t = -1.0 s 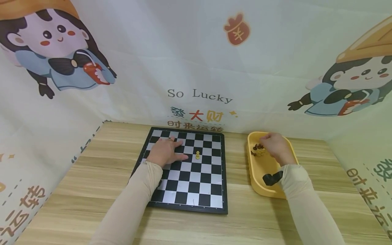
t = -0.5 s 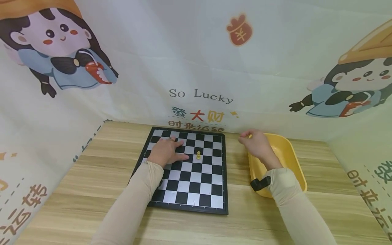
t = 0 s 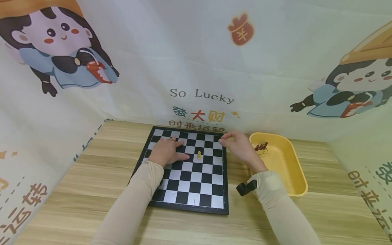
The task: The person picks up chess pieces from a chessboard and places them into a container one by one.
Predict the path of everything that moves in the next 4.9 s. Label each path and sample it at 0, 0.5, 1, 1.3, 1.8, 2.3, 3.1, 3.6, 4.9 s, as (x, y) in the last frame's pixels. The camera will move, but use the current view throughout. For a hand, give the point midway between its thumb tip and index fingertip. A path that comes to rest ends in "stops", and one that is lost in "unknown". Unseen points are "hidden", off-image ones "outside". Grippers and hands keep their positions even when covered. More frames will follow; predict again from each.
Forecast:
yellow chess piece: (199, 155) (199, 155) (199, 155) (199, 157) (200, 154) (200, 153) (218, 143) (242, 137) (269, 143)
right hand: (214, 138) (200, 141) (195, 146) (194, 150) (194, 154) (193, 153) (210, 144) (231, 138) (259, 142)

